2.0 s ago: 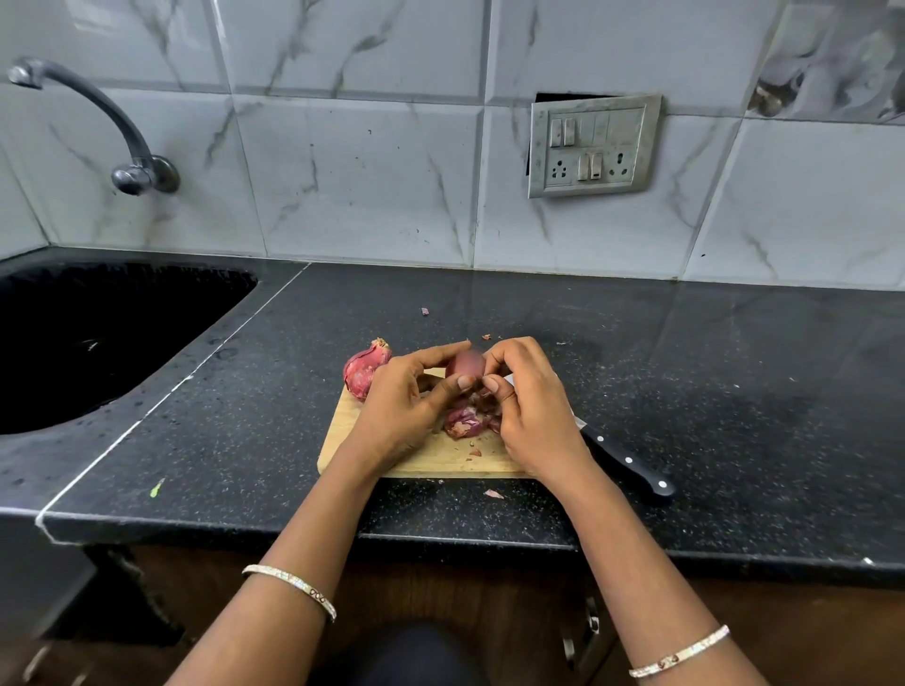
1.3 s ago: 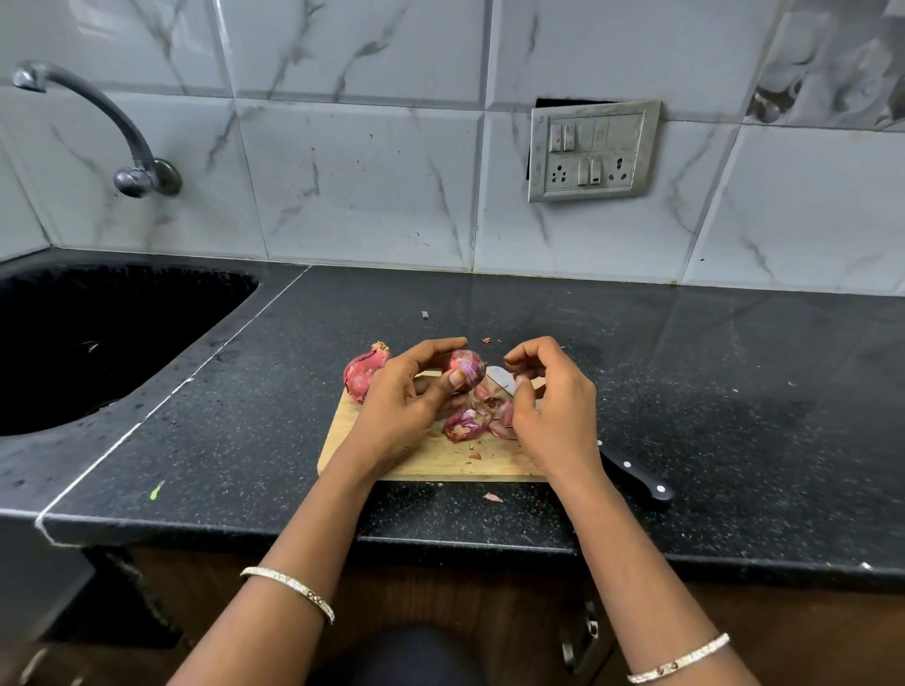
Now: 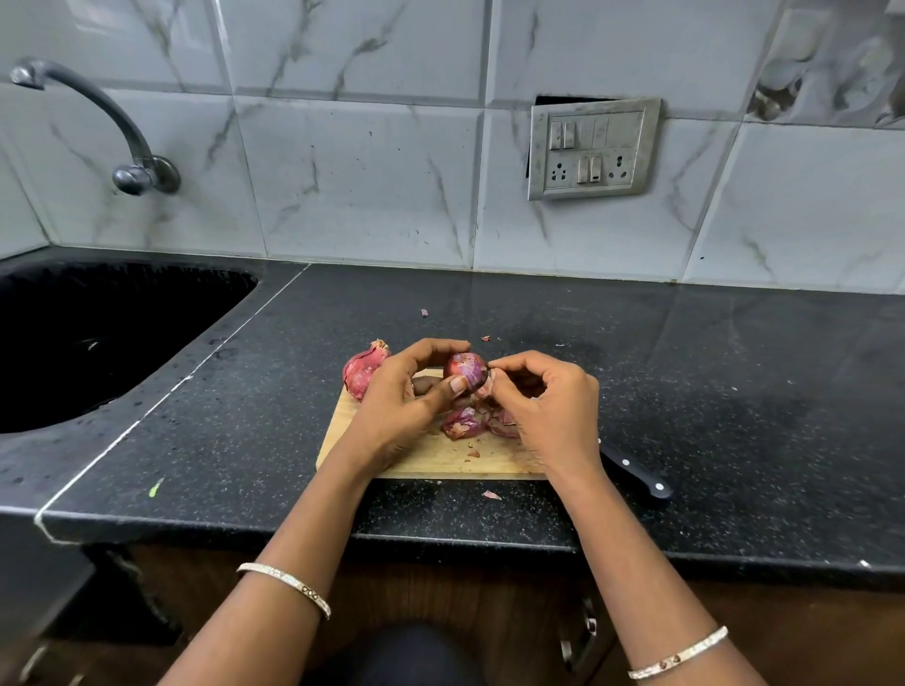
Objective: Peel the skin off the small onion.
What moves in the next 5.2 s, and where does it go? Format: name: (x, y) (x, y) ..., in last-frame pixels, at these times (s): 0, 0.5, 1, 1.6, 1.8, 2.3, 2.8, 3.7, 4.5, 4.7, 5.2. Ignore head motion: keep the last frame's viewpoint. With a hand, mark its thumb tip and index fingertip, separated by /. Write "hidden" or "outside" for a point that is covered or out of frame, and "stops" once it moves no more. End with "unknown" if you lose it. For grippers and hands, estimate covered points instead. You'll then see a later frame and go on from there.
left hand: (460, 382)/(465, 351) (467, 385)/(464, 352) (468, 385)/(475, 348) (473, 392)/(472, 355) (473, 393)/(473, 356) (474, 391)/(474, 354) (472, 398)/(471, 349) (470, 396)/(468, 355) (462, 404)/(461, 359) (467, 404)/(462, 359) (470, 405)/(463, 359)
right hand: (495, 373)/(489, 368) (491, 375)/(488, 376) (502, 370)/(504, 372) (482, 372)/(482, 366) (484, 375)/(482, 371) (489, 374)/(494, 373) (500, 367)/(506, 371) (487, 351)/(487, 355) (474, 369)/(476, 358) (478, 371)/(477, 359) (489, 373)/(487, 377)

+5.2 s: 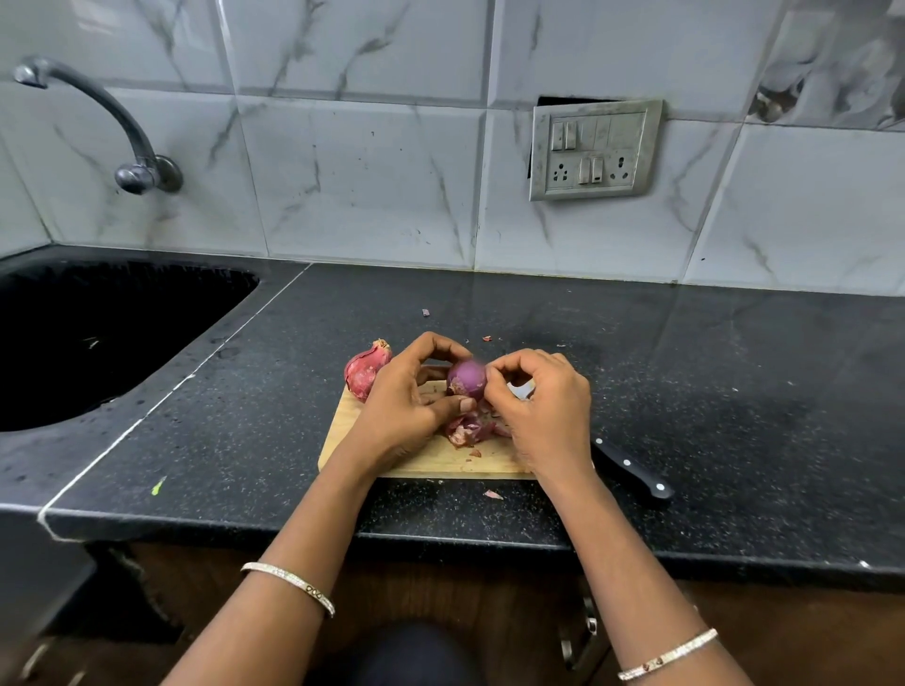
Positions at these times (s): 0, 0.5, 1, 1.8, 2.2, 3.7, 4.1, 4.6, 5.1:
left hand: (471, 404)/(464, 359) (471, 406)/(464, 359) (473, 402)/(465, 357) (471, 399)/(471, 355) (481, 396)/(462, 352) (479, 389)/(467, 350) (473, 381)/(464, 347) (476, 382)/(467, 347) (477, 398)/(466, 356)
right hand: (491, 373)/(489, 377) (488, 373)/(488, 378) (506, 363)/(508, 369) (507, 369)/(505, 366) (483, 362)/(483, 367) (504, 364)/(502, 372) (514, 368)/(506, 359) (513, 361)/(505, 359) (483, 369)/(483, 364)

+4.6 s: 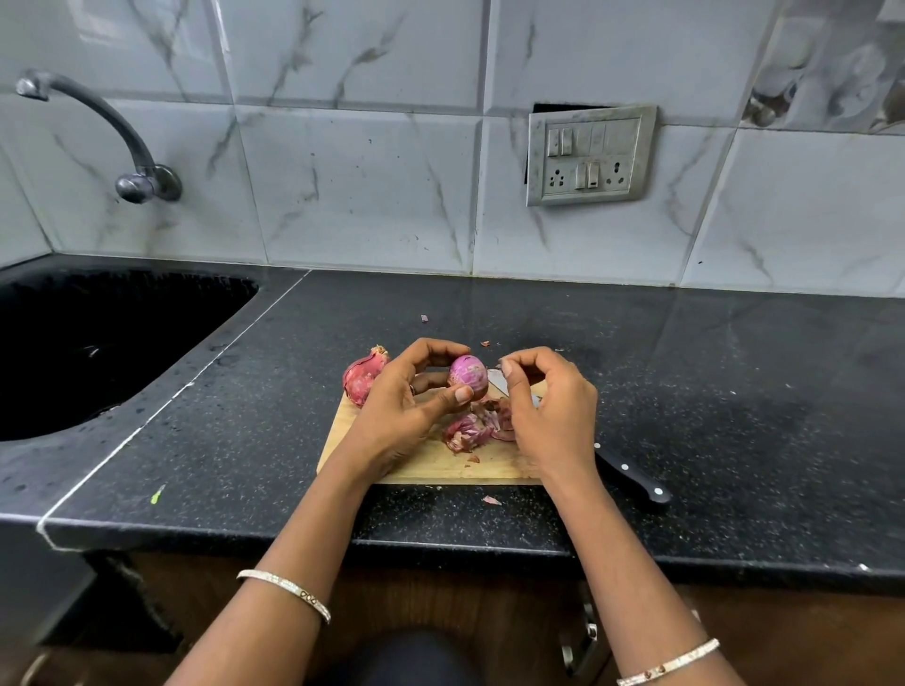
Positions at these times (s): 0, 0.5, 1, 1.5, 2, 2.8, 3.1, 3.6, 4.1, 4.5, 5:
right hand: (510, 366)/(503, 365) (481, 375)/(480, 369) (497, 378)/(486, 368) (492, 372)/(485, 375) (488, 369)/(486, 372) (498, 375)/(493, 377) (500, 374)/(496, 378) (515, 375)/(503, 364) (511, 358)/(496, 362) (476, 380)/(477, 358) (492, 376)/(485, 355)

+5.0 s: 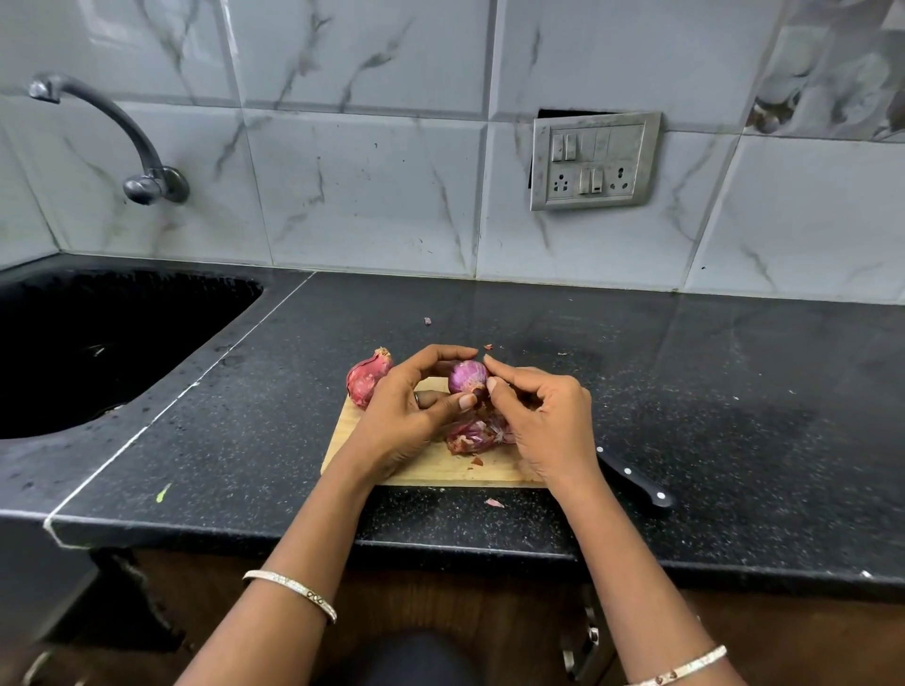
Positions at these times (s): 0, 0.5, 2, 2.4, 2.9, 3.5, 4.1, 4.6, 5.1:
left hand: (473, 396)/(472, 355) (470, 395)/(467, 359) (464, 401)/(479, 364) (450, 404)/(477, 379) (466, 382)/(461, 357) (476, 392)/(458, 360) stops
right hand: (495, 379)/(488, 358) (506, 379)/(495, 362) (523, 378)/(522, 377) (528, 378)/(527, 380) (507, 378)/(521, 389) (487, 379)/(483, 367) (497, 384)/(494, 385) (491, 387)/(492, 390) (503, 381)/(507, 385)

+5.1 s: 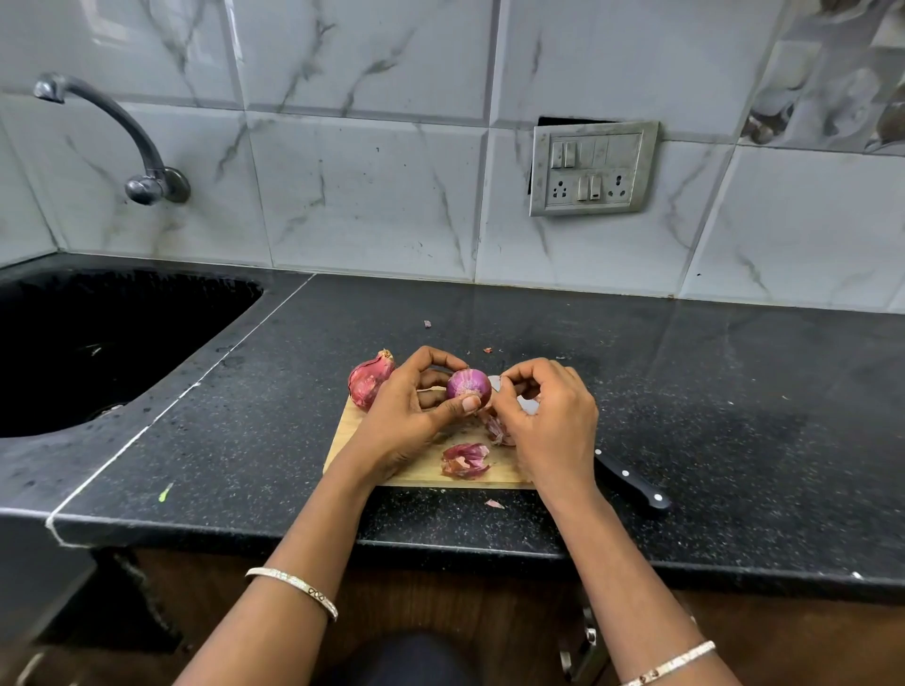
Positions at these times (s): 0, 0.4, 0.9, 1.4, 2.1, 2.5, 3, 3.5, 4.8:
right hand: (504, 385)/(507, 388) (484, 380)/(485, 375) (490, 389)/(486, 390) (502, 380)/(505, 388) (518, 388)/(514, 381) (500, 380)/(495, 365) (485, 387)/(484, 377) (487, 386)/(485, 376) (497, 387)/(502, 391)

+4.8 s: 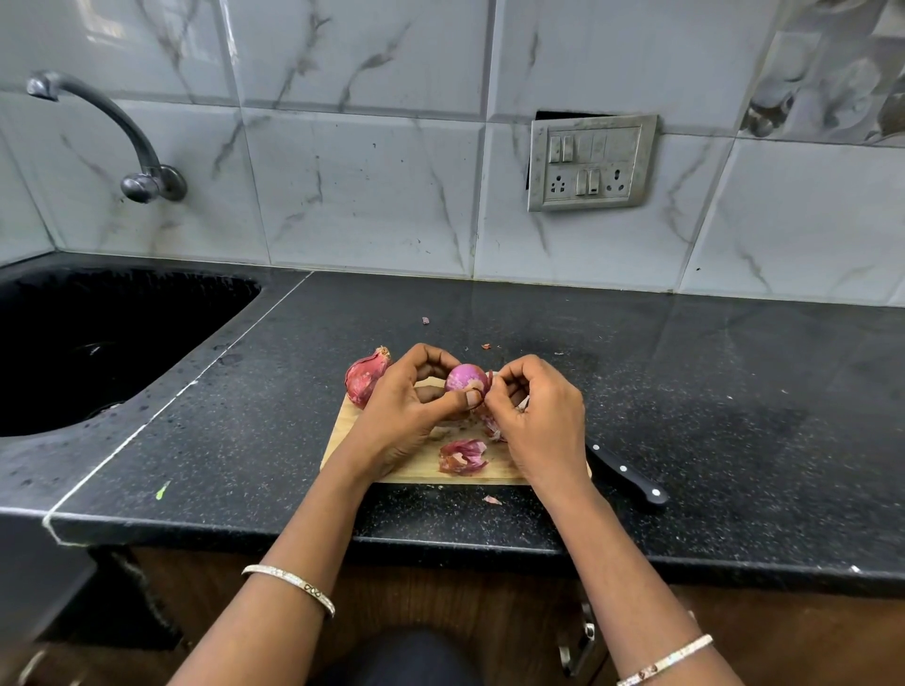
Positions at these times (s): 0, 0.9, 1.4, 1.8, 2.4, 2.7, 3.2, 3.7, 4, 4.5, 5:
left hand: (478, 396)/(458, 370) (475, 395)/(466, 365) (478, 404)/(462, 369) (477, 400)/(455, 363) (475, 403)/(457, 366) (478, 404)/(454, 363) (480, 416)/(464, 372) (469, 408)/(460, 370) (470, 408)/(461, 369) (470, 409)/(461, 370) (474, 414)/(465, 372)
right hand: (494, 383)/(499, 387) (480, 376)/(480, 369) (487, 385)/(482, 373) (483, 382)/(480, 376) (496, 378)/(493, 380) (484, 380)/(485, 379) (509, 375)/(504, 374) (479, 376)/(479, 379) (482, 378)/(478, 375) (474, 385)/(475, 376) (485, 387)/(481, 387)

